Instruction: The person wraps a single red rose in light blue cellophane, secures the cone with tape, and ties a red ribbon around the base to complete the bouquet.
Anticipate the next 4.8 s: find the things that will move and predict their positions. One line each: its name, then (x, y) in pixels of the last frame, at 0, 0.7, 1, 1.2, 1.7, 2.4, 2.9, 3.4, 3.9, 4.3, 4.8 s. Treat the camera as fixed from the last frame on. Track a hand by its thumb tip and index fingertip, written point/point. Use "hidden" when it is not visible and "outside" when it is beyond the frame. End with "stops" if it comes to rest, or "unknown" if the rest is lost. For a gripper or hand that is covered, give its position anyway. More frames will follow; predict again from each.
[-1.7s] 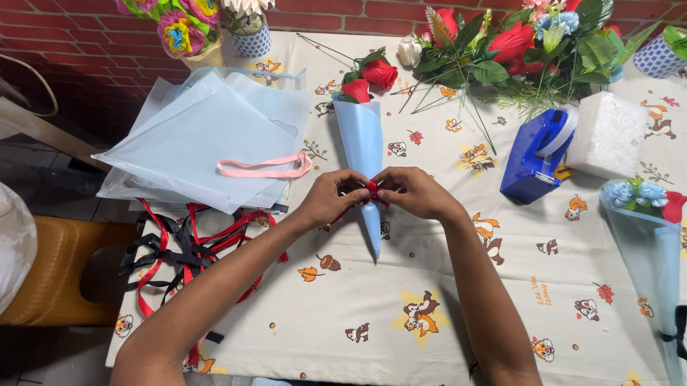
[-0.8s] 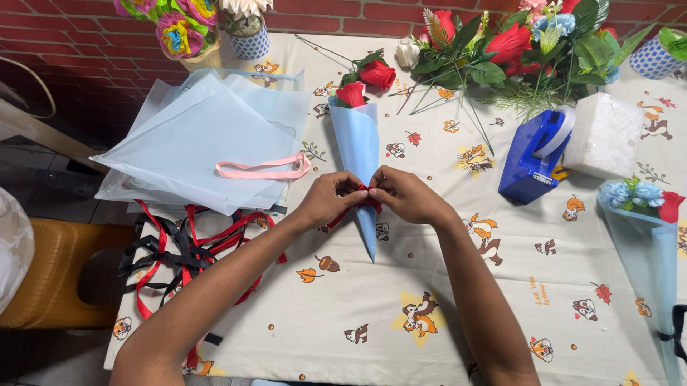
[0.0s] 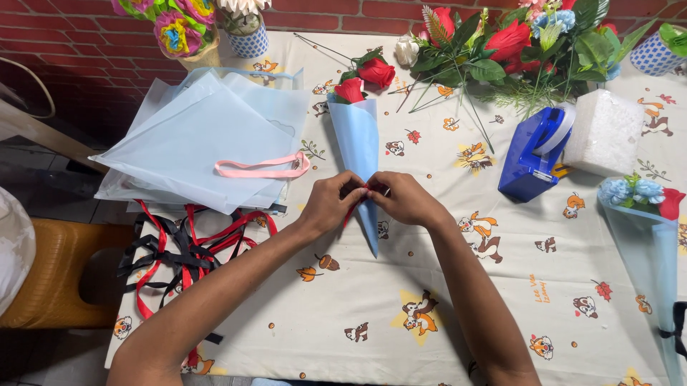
left hand: (363, 190)/(364, 188) (363, 191)/(361, 189) (360, 188)/(360, 186) (360, 189)/(360, 189) (346, 183)/(346, 184) (341, 171)/(341, 174) (357, 213)/(357, 208) (364, 204)/(367, 197) (359, 208)/(363, 203) (357, 208)/(361, 203) (358, 202)/(357, 197)
right hand: (369, 196)/(366, 188) (369, 195)/(368, 192) (365, 206)/(366, 196) (365, 201)/(366, 196) (383, 212)/(375, 210) (380, 220)/(382, 218) (371, 196)/(381, 200) (374, 206)/(375, 205) (374, 211)/(378, 215) (379, 216)/(385, 219) (386, 211)/(389, 209)

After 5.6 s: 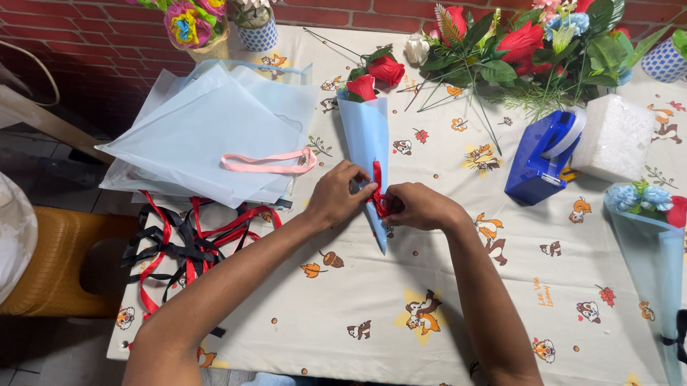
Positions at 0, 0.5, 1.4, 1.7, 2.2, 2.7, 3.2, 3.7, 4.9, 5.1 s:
left hand: (375, 185)/(368, 182) (369, 183)/(366, 184) (367, 185)/(364, 185) (365, 179)/(362, 182) (365, 175)/(361, 178) (367, 182)/(364, 177) (367, 183)/(361, 185) (371, 193)/(366, 186) (376, 207)/(367, 210) (375, 207)/(370, 207)
right hand: (386, 224)/(386, 210) (384, 217)/(386, 210) (387, 213)/(392, 209) (390, 217)/(392, 213) (390, 224)/(388, 221) (387, 216)/(389, 215) (391, 223)/(392, 222) (385, 216)/(389, 210) (375, 198)/(382, 197) (374, 201)/(383, 199)

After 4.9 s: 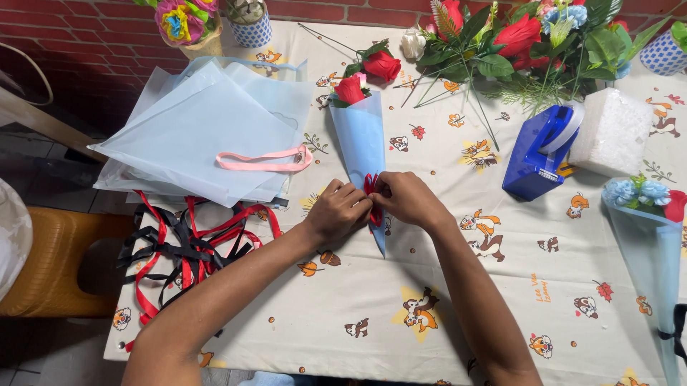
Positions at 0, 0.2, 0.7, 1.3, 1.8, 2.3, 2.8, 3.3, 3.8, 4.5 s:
left hand: (373, 204)/(364, 207) (372, 204)/(366, 204) (368, 213)/(364, 211) (372, 221)/(369, 212) (375, 194)/(377, 180) (377, 188)/(373, 186) (370, 191)/(369, 190) (369, 188)/(370, 190) (363, 163)/(349, 174) (368, 168)/(364, 176)
right hand: (372, 196)/(379, 194) (371, 198)/(380, 196) (370, 199)/(378, 197) (372, 195)/(379, 195) (385, 219)/(393, 210) (391, 216)/(391, 205) (396, 217)/(392, 210) (394, 222)/(391, 220) (405, 195)/(408, 198) (370, 199)/(382, 187)

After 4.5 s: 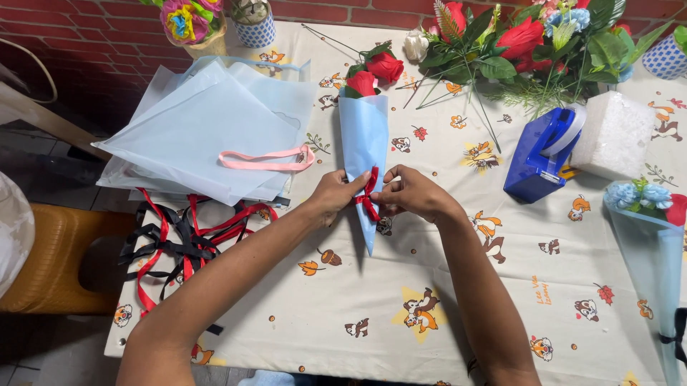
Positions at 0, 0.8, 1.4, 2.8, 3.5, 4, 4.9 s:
red rose bouquet in light blue cellophane cone: (365, 148) (364, 145) (371, 153) (379, 118) (406, 165) (414, 168) (375, 142)
red satin ribbon: (366, 197) (367, 192) (390, 216) (396, 209) (403, 244) (408, 250) (403, 225)
left hand: (370, 169)/(365, 177) (371, 176)/(367, 179) (374, 149)/(362, 150) (399, 117)/(373, 49) (444, 154)/(410, 90) (441, 153)/(411, 88) (379, 114)/(346, 78)
right hand: (371, 200)/(384, 188) (371, 218)/(383, 186) (394, 247)/(388, 225) (393, 240)/(393, 244) (417, 238)/(397, 210) (401, 239)/(395, 235) (398, 234)/(390, 229)

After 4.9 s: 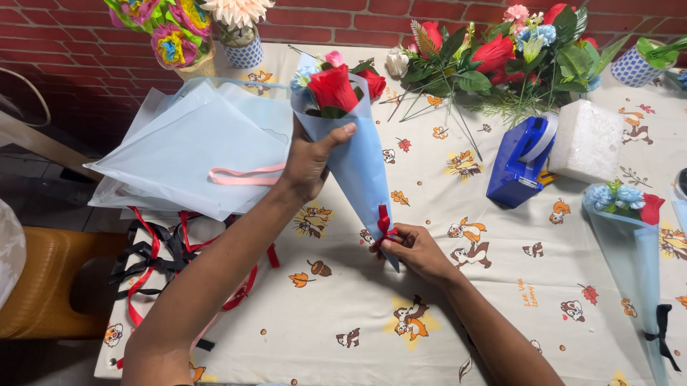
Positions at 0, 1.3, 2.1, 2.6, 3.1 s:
red rose bouquet in light blue cellophane cone: (354, 155) (358, 157) (353, 148) (348, 145) (394, 216)
red satin ribbon: (384, 234) (382, 228) (378, 219) (375, 217) (394, 287)
left hand: (356, 129)/(325, 96) (360, 126)/(332, 95) (354, 117)/(326, 86) (349, 113)/(318, 81) (405, 180)/(400, 153)
right hand: (382, 243)/(375, 239) (385, 232)/(380, 239) (386, 254)/(373, 246) (381, 250)/(371, 244) (410, 238)/(393, 219)

